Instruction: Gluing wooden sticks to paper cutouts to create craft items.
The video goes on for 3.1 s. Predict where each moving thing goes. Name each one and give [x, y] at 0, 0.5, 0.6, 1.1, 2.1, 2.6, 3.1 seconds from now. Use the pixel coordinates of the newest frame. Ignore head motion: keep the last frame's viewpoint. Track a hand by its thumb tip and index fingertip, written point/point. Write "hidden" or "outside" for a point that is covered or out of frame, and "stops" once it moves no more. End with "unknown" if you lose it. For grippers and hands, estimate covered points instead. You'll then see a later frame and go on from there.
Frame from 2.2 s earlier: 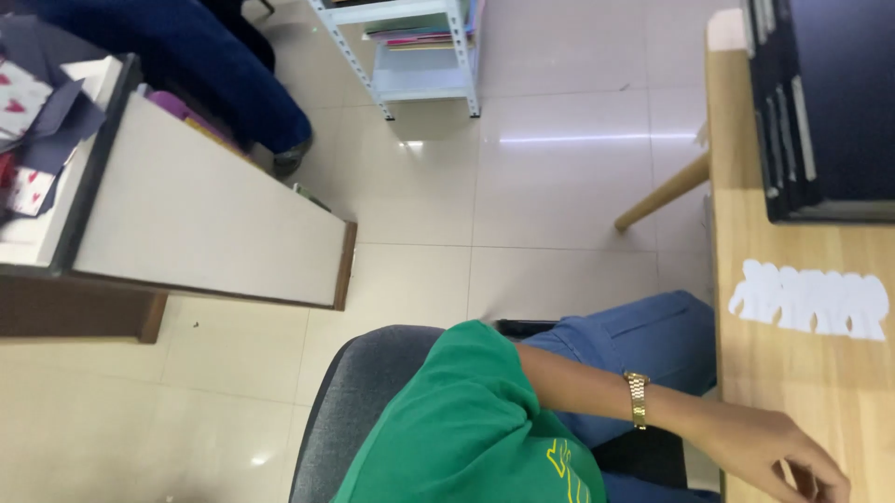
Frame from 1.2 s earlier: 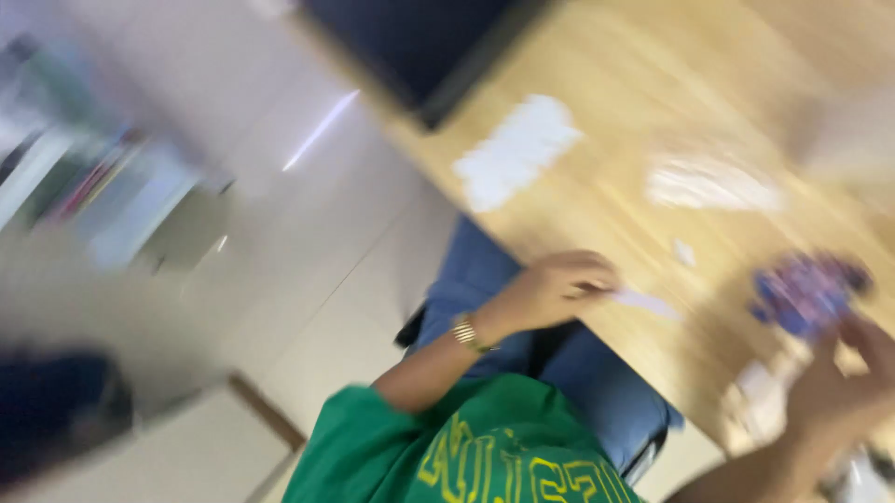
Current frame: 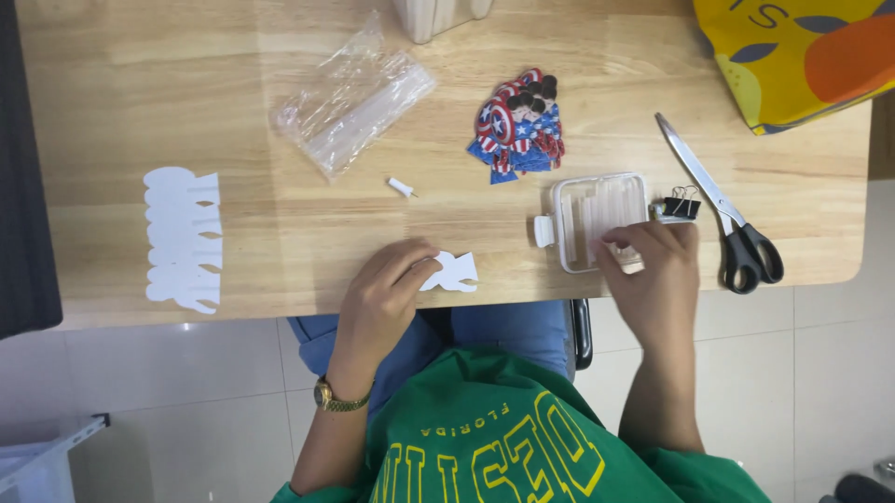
thin translucent stick: hidden hidden hidden [571, 294] [503, 302] [490, 284] [423, 272]
left hand: [425, 261]/[440, 266] [414, 263]/[439, 257] [414, 263]/[435, 254] [571, 317]/[579, 292] [498, 285]/[504, 286] [502, 294]/[513, 284] [429, 275]/[439, 264]
right hand: [600, 247]/[607, 242] [599, 233]/[603, 237] [602, 236]/[604, 236] [565, 317]/[558, 317] [518, 324]/[504, 317] [515, 316]/[507, 302] [617, 256]/[611, 249]

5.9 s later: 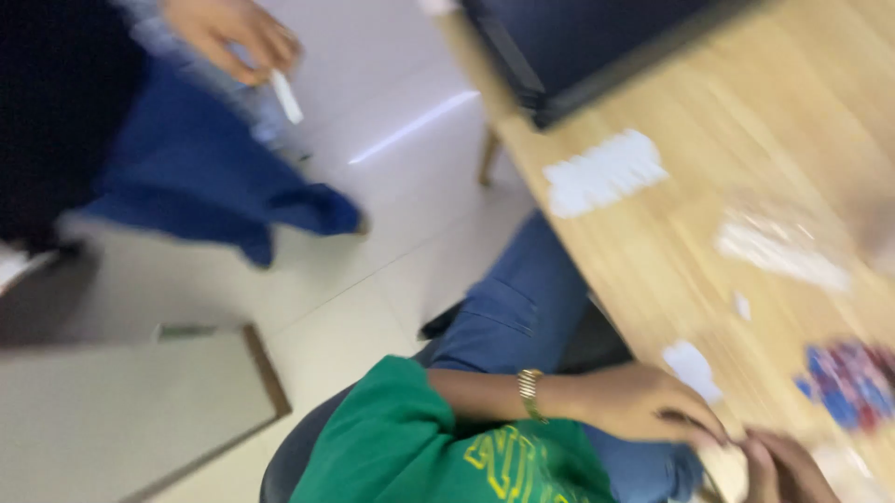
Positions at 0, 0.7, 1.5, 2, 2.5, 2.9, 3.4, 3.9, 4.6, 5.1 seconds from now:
thin translucent stick: hidden [711, 417] [719, 449] outside outside stops
left hand: [706, 447]/[723, 447] [715, 419]/[720, 423] [722, 457]/[729, 461] outside outside outside outside stops
right hand: [755, 442]/[747, 436] outside outside outside outside outside outside outside outside outside

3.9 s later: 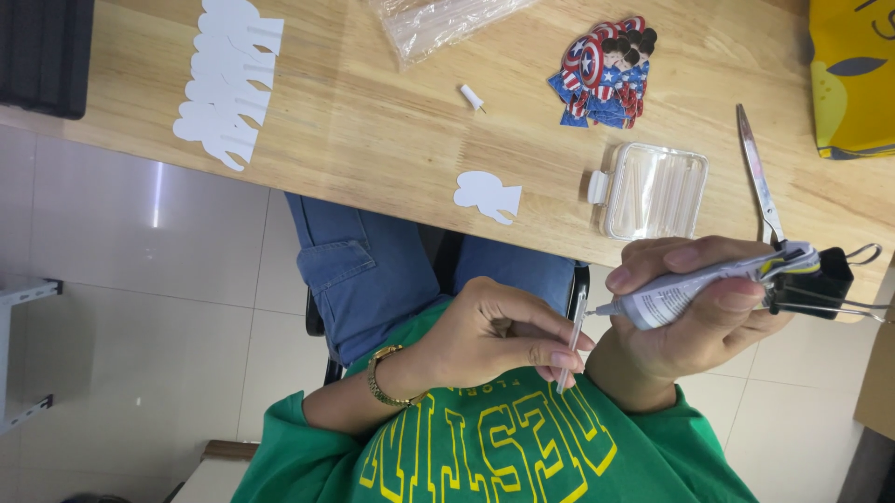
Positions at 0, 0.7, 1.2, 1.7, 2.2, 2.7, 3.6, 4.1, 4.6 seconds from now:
glue tube with black binder clip: [699, 288] [700, 287] [702, 290] [703, 290] [700, 320] [700, 327] [715, 322] stops
right hand: [748, 289]/[697, 271] [755, 289]/[705, 269] [757, 292]/[698, 267] [761, 292]/[694, 262] [758, 336]/[697, 290] [751, 344]/[694, 297] [780, 344]/[723, 287] [770, 343]/[721, 287] [774, 349]/[725, 290]

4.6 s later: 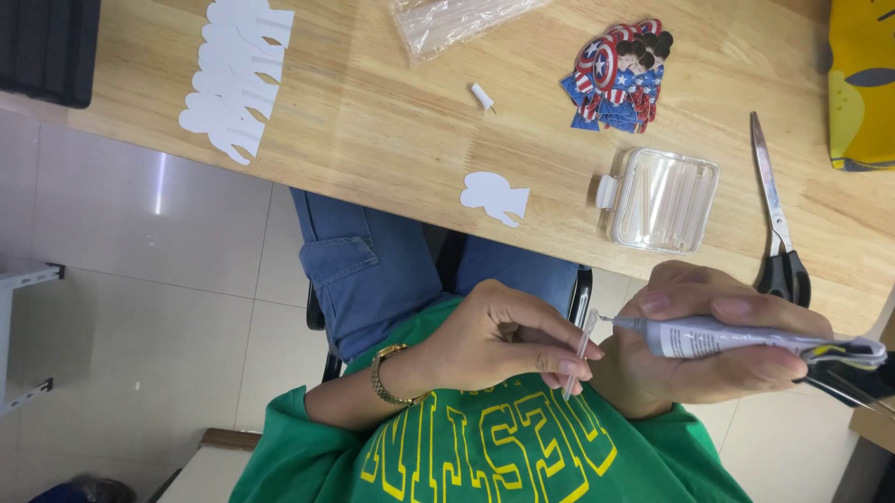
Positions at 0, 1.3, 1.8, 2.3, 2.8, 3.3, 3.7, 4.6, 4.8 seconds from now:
superhero paper cutout with white back: [494, 197] [494, 197] [494, 197] [494, 197] [494, 197] [508, 202] [485, 244] [492, 252] [480, 255]
thin translucent stick: [579, 355] [526, 205] hidden hidden hidden [587, 220] [566, 214] [586, 231] [593, 251]
glue tube with black binder clip: [731, 340] hidden hidden hidden [737, 247] stops
left hand: [577, 371]/[596, 355] [521, 236]/[537, 215] [514, 219]/[524, 211] [533, 204]/[545, 188] [518, 268]/[526, 254] [488, 242]/[497, 194] [479, 242]/[490, 244] [506, 292]/[526, 213] [488, 304]/[505, 222]

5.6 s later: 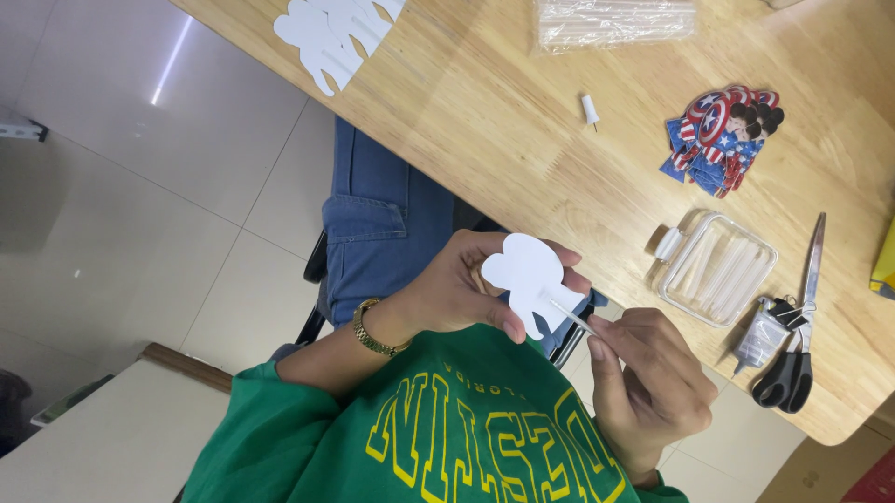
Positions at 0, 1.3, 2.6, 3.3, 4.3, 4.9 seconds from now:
superhero paper cutout with white back: [531, 282] [531, 282] [529, 282] [499, 196] [502, 176] [503, 177]
thin translucent stick: [569, 313] [567, 313] [567, 313] [527, 216] [524, 197] hidden
left hand: [517, 340]/[570, 257] [519, 342]/[570, 259] [513, 343]/[568, 249] [464, 193]/[469, 162] [495, 177]/[513, 175] [499, 184]/[516, 179]
right hand: [590, 334]/[600, 325] [587, 331]/[595, 324] [583, 328]/[592, 322] [550, 227]/[552, 221] [529, 198]/[533, 194] [532, 195]/[534, 195]

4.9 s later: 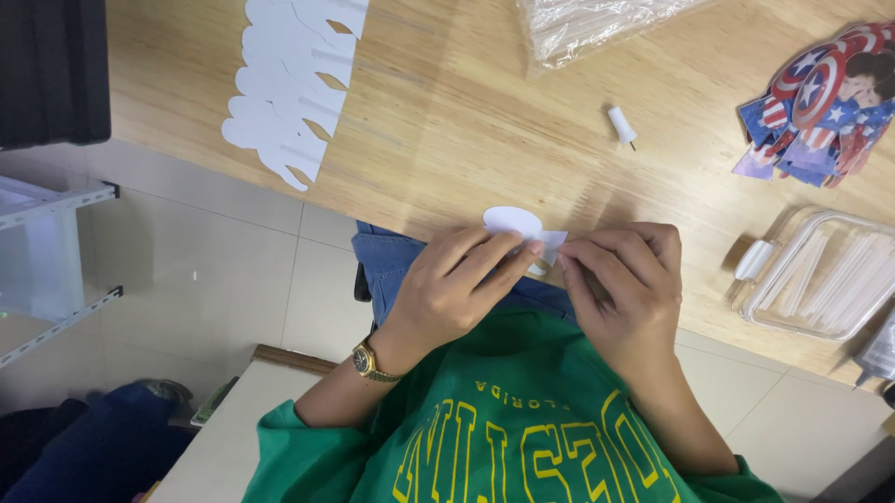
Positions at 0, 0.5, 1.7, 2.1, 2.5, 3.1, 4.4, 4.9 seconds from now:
superhero paper cutout with white back: [524, 236] [524, 235] [336, 50] outside outside [496, 271] outside outside
thin translucent stick: hidden hidden [443, 49] [473, 115] [512, 202] [577, 346] [640, 501] outside
left hand: [520, 249]/[539, 245] [524, 259]/[535, 243] [371, 108]/outside outside outside [507, 285]/[471, 259] outside outside
right hand: [565, 246]/[566, 248] [567, 247]/[568, 247] [609, 248]/[609, 243] [608, 242]/[607, 235] [606, 241]/[603, 234] [672, 314]/[700, 271] [680, 447]/[650, 423] [614, 486]/[568, 478]

